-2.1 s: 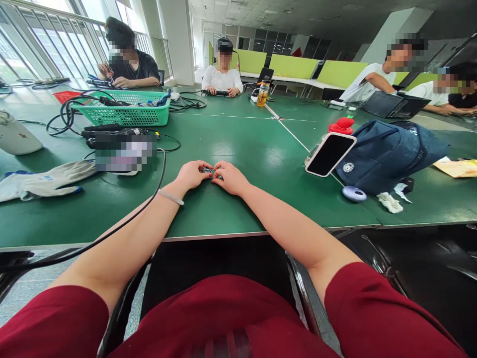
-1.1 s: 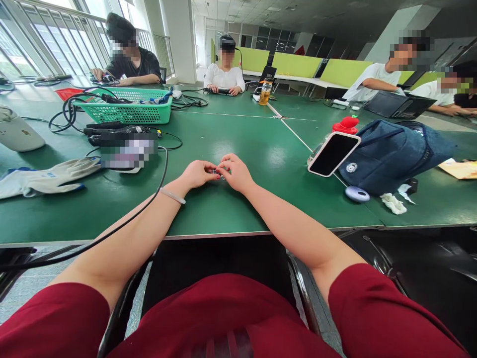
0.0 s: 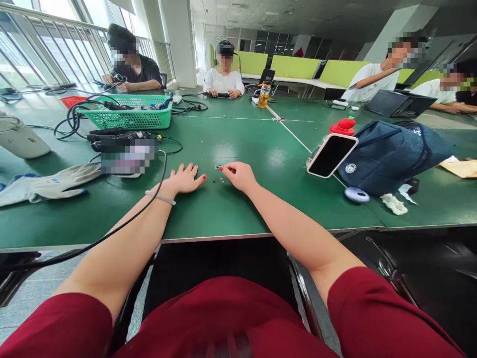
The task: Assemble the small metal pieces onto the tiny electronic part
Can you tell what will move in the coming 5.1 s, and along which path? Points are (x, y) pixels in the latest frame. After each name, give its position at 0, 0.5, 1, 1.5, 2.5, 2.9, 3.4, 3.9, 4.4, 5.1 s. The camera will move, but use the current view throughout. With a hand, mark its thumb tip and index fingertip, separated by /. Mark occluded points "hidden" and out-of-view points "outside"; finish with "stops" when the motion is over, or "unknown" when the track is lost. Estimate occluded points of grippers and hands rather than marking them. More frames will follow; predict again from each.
tiny blue circuit board: (219, 167) (224, 166) (225, 166) (219, 171) (218, 176) stops
left hand: (206, 175)/(198, 164) (215, 217)/(211, 190) (163, 211)/(168, 202) (222, 179)/(220, 170) (219, 180)/(217, 175) stops
right hand: (219, 167)/(222, 174) (225, 164)/(228, 174) (225, 165)/(227, 174) (221, 167)/(223, 175) (220, 174)/(222, 180) (218, 175)/(222, 180) (217, 177)/(222, 180) (218, 175)/(222, 181) (221, 172)/(219, 170) (219, 177)/(218, 178)

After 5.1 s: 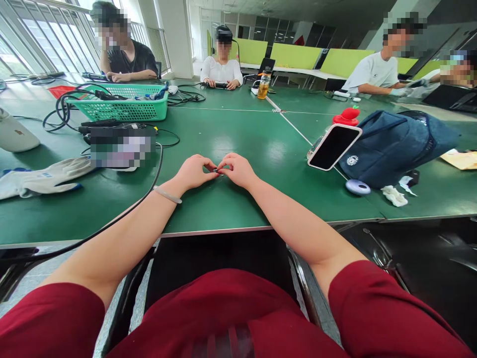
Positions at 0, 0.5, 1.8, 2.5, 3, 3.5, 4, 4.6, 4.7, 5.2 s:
left hand: (218, 175)/(215, 172) (219, 176)/(215, 173) (220, 179)/(216, 174) (221, 181)/(216, 175) (212, 171)/(208, 169) (209, 171)/(206, 168) (212, 169)/(207, 167) (218, 166)/(213, 163) stops
right hand: (218, 170)/(217, 171) (218, 169)/(219, 171) (215, 172)/(219, 173) (213, 174)/(220, 175) (221, 169)/(219, 170) (213, 175)/(213, 176) (217, 168)/(213, 170) (217, 161)/(217, 162) stops

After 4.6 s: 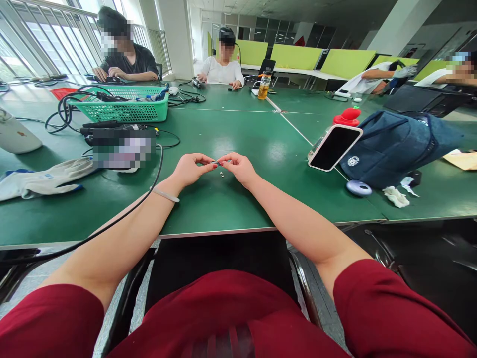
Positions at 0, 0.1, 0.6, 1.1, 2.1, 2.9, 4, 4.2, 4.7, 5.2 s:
tiny blue circuit board: (215, 162) (215, 162) (216, 162) (216, 163) (215, 173) (214, 169) hidden hidden hidden hidden
left hand: (218, 166)/(214, 164) (218, 165)/(214, 164) (218, 164)/(215, 163) (216, 165)/(213, 164) (216, 178)/(213, 173) (216, 171)/(215, 168) (172, 160)/(173, 155) (163, 161)/(164, 157) (166, 158)/(164, 155) (167, 156)/(165, 156)
right hand: (217, 162)/(217, 163) (217, 161)/(218, 162) (217, 162)/(217, 163) (222, 160)/(217, 159) (219, 170)/(218, 173) (215, 172)/(218, 171) (217, 164)/(222, 169) stops

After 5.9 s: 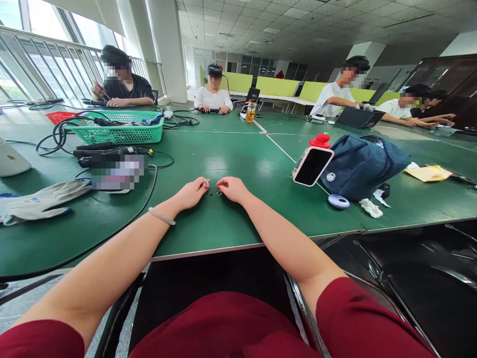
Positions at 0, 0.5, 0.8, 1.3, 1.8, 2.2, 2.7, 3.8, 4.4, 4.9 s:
left hand: (208, 186)/(209, 189) (210, 187)/(215, 186) (206, 183)/(212, 182) (210, 189)/(212, 179) (213, 191)/(216, 181) (213, 192)/(215, 179) (212, 193)/(216, 180) (210, 191)/(208, 185) stops
right hand: (219, 187)/(216, 187) (219, 196)/(217, 196) (219, 189)/(217, 189) (214, 185)/(214, 186) (211, 184)/(217, 189) (211, 184)/(215, 188) (210, 185)/(213, 190) (223, 189)/(222, 191) (220, 191)/(219, 194) (220, 194)/(219, 196)

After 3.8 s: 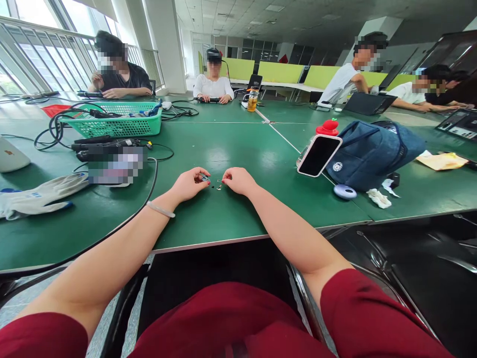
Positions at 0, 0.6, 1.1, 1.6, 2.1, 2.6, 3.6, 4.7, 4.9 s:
right hand: (224, 181)/(224, 183) (221, 183)/(220, 187) (222, 187)/(220, 188) (215, 181)/(214, 184) (217, 188)/(216, 187) (217, 185)/(218, 189) (214, 180)/(212, 183) (211, 177)/(210, 179) (218, 172)/(215, 173)

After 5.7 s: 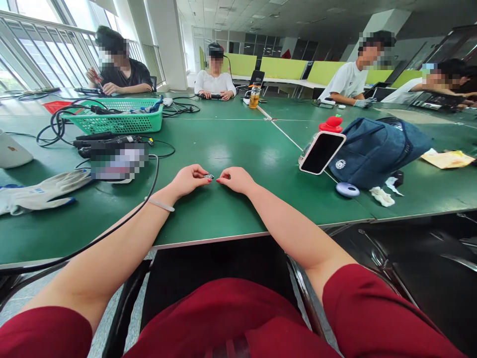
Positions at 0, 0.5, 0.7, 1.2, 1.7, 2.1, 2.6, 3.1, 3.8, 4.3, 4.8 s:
left hand: (214, 182)/(207, 176) (214, 184)/(209, 177) (214, 186)/(209, 178) (214, 187)/(209, 180) (213, 180)/(210, 173) (214, 181)/(217, 175) (169, 167)/(173, 164) (158, 169)/(160, 168) (189, 171)/(192, 166) (210, 176)/(213, 173) (203, 173)/(208, 171)
right hand: (218, 180)/(221, 183) (226, 178)/(226, 181) (220, 173)/(219, 177) (214, 178)/(212, 180) (210, 178)/(212, 176) (207, 182)/(213, 182) (213, 176)/(217, 180) (212, 176)/(217, 183) (211, 184)/(214, 180) (212, 184)/(211, 181) (216, 179)/(214, 181)

